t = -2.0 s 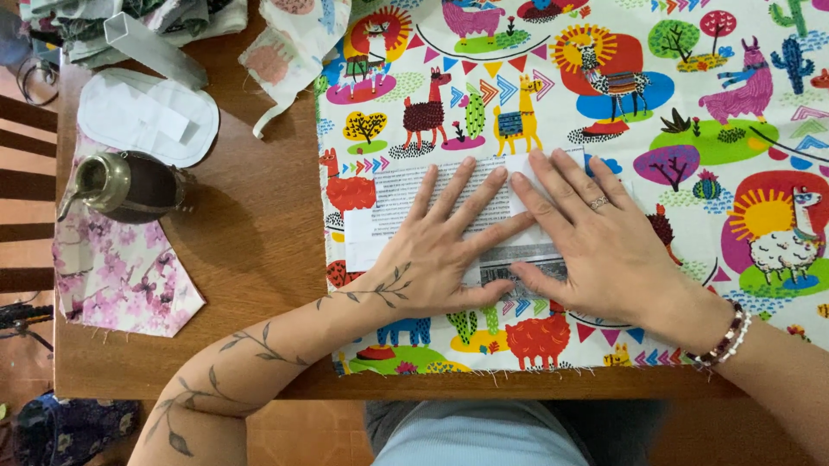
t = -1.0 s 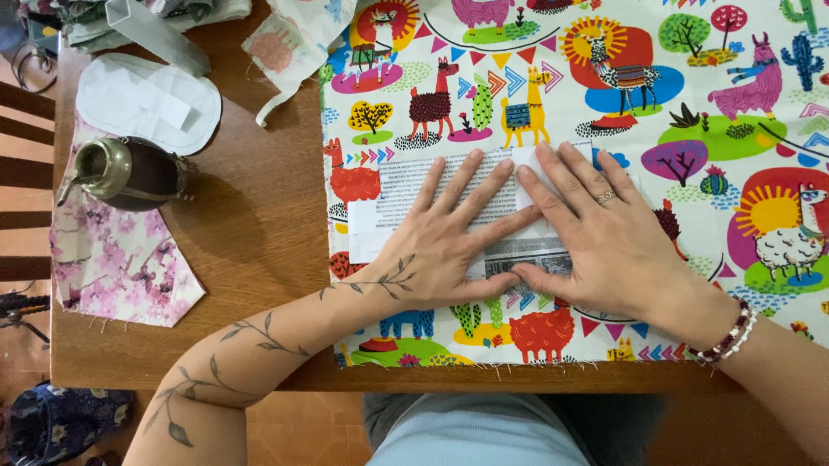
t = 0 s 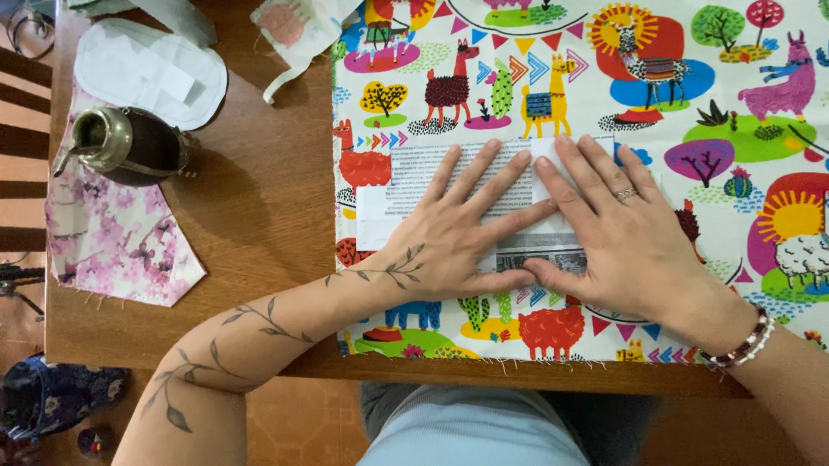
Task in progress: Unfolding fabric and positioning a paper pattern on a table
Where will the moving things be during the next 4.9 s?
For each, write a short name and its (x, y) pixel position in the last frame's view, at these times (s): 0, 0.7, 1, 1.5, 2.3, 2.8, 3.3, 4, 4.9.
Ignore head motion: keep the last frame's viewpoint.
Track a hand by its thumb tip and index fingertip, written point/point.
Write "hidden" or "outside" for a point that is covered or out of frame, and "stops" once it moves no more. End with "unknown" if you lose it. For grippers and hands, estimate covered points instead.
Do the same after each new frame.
left hand: (534, 278)/(555, 199) (462, 252)/(482, 193) (464, 282)/(482, 194) (463, 283)/(482, 194) (460, 263)/(480, 194) (460, 265)/(479, 193) (463, 269)/(480, 192) (464, 279)/(482, 192) (468, 285)/(482, 191)

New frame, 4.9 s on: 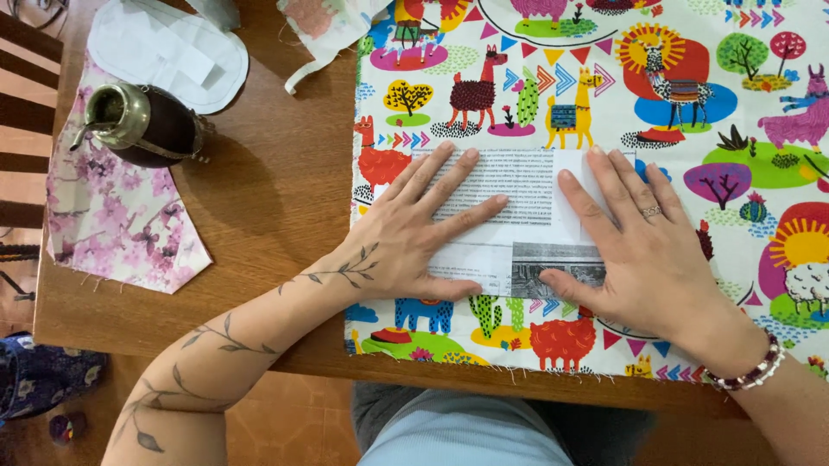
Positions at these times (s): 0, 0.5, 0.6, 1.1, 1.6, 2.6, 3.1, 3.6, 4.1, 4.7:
printed paper sewing pattern: (521, 223) (521, 224) (520, 225) (521, 223) (542, 95) (522, 92) (526, 93) (535, 202) (528, 248) (521, 228)
left hand: (482, 293)/(504, 200) (481, 292)/(505, 203) (480, 292)/(503, 202) (485, 297)/(493, 210) (494, 324)/(508, 308) (474, 215)/(484, 167) (456, 167)/(450, 107) (461, 261)/(433, 253) (447, 321)/(451, 228) (457, 313)/(468, 223)
right hand: (544, 277)/(563, 174) (545, 278)/(562, 175) (545, 279)/(562, 176) (547, 280)/(562, 177) (564, 146)/(575, 59) (553, 142)/(556, 51) (555, 143)/(560, 51) (573, 266)/(569, 166) (570, 314)/(569, 216) (560, 295)/(562, 197)

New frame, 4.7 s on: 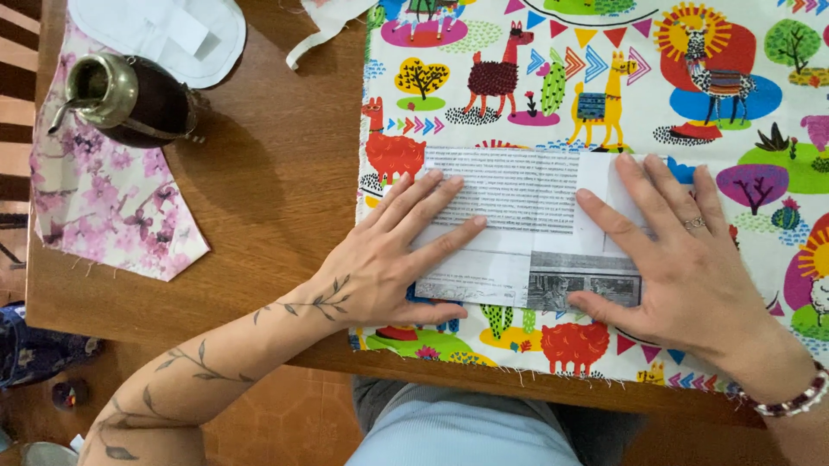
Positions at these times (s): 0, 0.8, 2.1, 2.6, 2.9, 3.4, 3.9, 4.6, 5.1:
left hand: (466, 315)/(483, 222) (462, 296)/(472, 210) (552, 290)/(560, 226) (551, 291)/(565, 231) (552, 291)/(568, 231) (552, 290)/(563, 227) (554, 288)/(564, 227) (551, 290)/(566, 229) (554, 297)/(556, 222)
right hand: (574, 300)/(585, 196) (572, 297)/(580, 194) (579, 280)/(574, 195) (597, 244)/(602, 170) (605, 183)/(620, 147) (612, 153)/(623, 148) (612, 155)/(627, 148) (563, 281)/(568, 189) (559, 297)/(572, 189)

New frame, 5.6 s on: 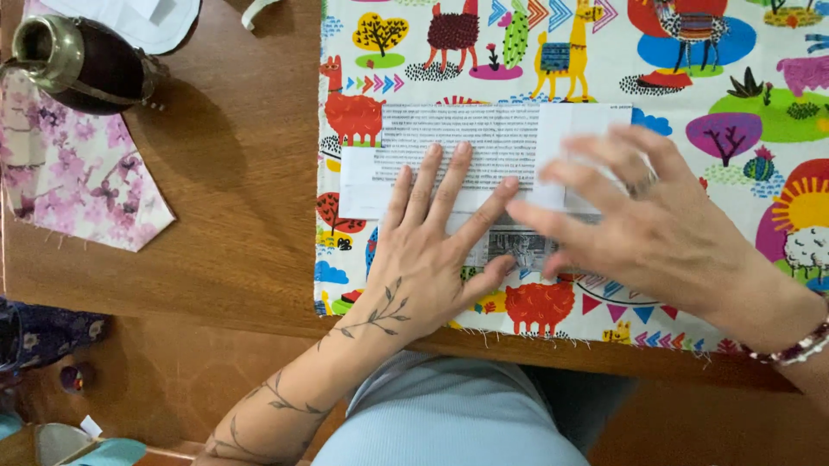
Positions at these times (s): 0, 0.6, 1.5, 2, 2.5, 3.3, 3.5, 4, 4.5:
left hand: (516, 256)/(511, 184) (515, 255)/(514, 181) (513, 257)/(508, 182) (517, 259)/(503, 176) (515, 258)/(488, 164) (422, 237)/(442, 184) (417, 235)/(442, 183) (412, 232)/(442, 183) (524, 247)/(542, 193)
right hand: (537, 273)/(525, 201) (643, 261)/(624, 261) (539, 251)/(540, 154) (546, 250)/(542, 153) (542, 259)/(541, 151) (538, 262)/(543, 157) (539, 262)/(544, 157) (540, 267)/(540, 157) (544, 274)/(543, 157)

